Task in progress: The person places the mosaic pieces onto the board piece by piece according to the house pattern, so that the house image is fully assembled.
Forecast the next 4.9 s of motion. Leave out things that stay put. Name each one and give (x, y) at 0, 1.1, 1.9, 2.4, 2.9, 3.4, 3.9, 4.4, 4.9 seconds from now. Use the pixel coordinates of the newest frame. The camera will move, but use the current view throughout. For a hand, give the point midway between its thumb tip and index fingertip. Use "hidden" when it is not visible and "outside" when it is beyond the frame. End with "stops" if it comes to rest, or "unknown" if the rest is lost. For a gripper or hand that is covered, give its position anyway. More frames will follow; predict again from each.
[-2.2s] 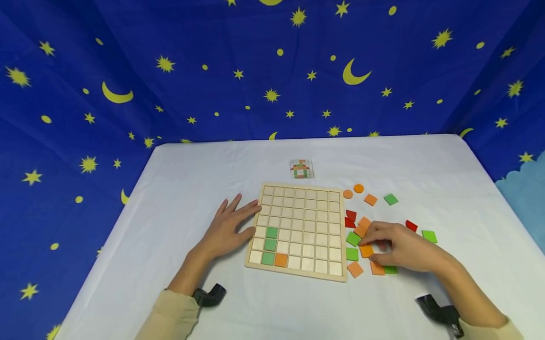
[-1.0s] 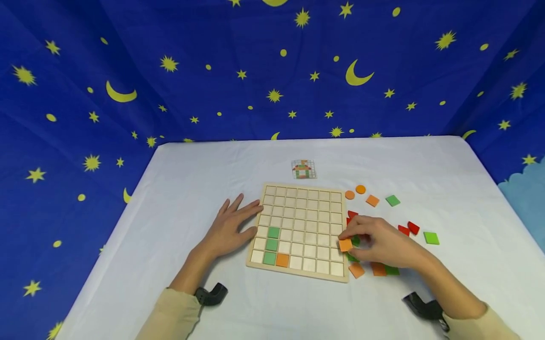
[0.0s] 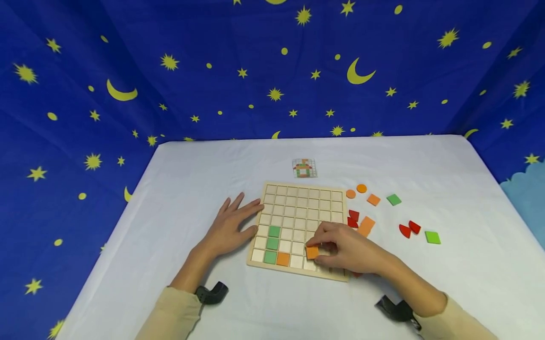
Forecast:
orange square tile: (313, 252) (297, 261) stops
right hand: (308, 255) (293, 264) (301, 262) (336, 240) (354, 240) (354, 247) stops

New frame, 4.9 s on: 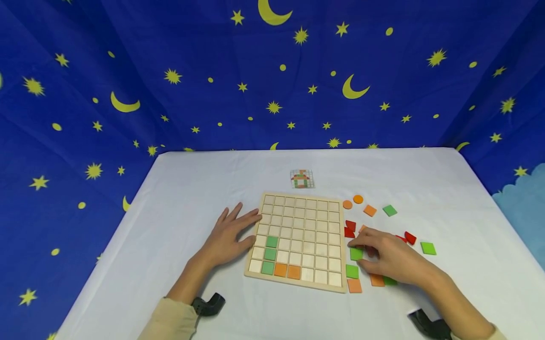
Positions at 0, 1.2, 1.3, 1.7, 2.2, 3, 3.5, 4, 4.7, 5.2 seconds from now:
bright green square tile: (356, 253) (335, 248) (334, 247) (324, 247) (314, 250) (309, 247) stops
right hand: (352, 257) (330, 250) (328, 250) (321, 250) (311, 252) (303, 249) (307, 249) (327, 254) (348, 263) (352, 264)

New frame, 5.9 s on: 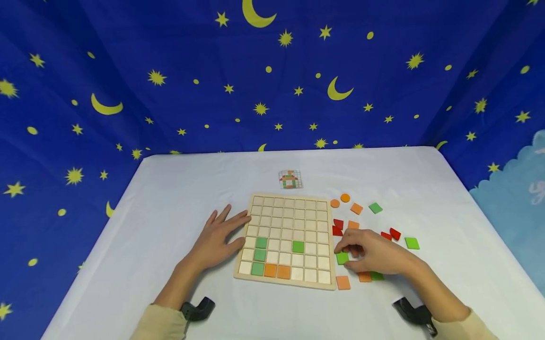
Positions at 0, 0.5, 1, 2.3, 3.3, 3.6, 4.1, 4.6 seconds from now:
bright green square tile: (342, 258) (341, 254) (334, 252) (299, 260) stops
right hand: (339, 261) (338, 257) (330, 255) (295, 263) (301, 257) (316, 246) (345, 220) (366, 206)

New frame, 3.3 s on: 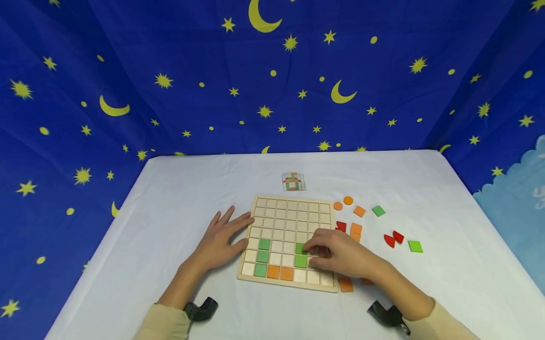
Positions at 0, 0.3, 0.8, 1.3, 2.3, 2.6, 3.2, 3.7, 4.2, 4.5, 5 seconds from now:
mint green square tile: (378, 211) (378, 211) (378, 211) (378, 211) (377, 211) (374, 210) (365, 212) (351, 221) (330, 237) (319, 248) (306, 265)
right hand: (304, 259) (319, 247) (348, 222) (369, 208) (374, 212) (371, 212) (361, 214) (348, 222) (327, 239) (317, 249) (302, 267)

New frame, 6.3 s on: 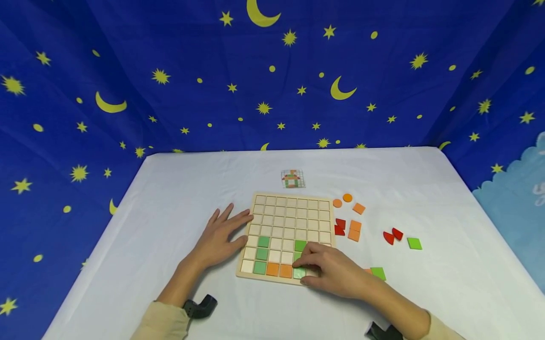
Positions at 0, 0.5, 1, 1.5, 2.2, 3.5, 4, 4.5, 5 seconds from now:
orange square tile: (355, 226) (355, 226) (355, 226) (355, 226) (355, 227) (355, 227) (344, 228) (326, 234) (309, 234)
right hand: (294, 276) (298, 272) (317, 252) (342, 230) (354, 228) (354, 229) (343, 230) (324, 235) (306, 234)

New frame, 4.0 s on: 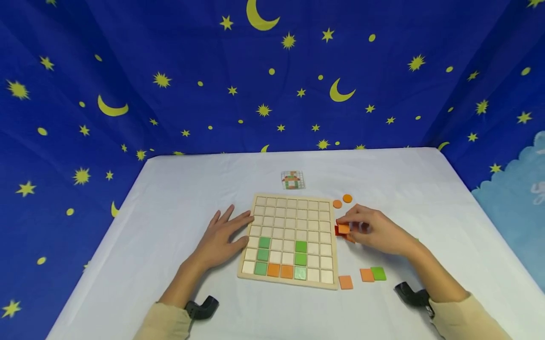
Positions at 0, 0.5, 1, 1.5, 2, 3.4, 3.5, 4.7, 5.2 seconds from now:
orange square tile: (344, 229) (327, 235) (309, 234) (305, 234) stops
right hand: (343, 230) (324, 236) (307, 235) (302, 234) (300, 235) (312, 225) (319, 222) (356, 210) (352, 212)

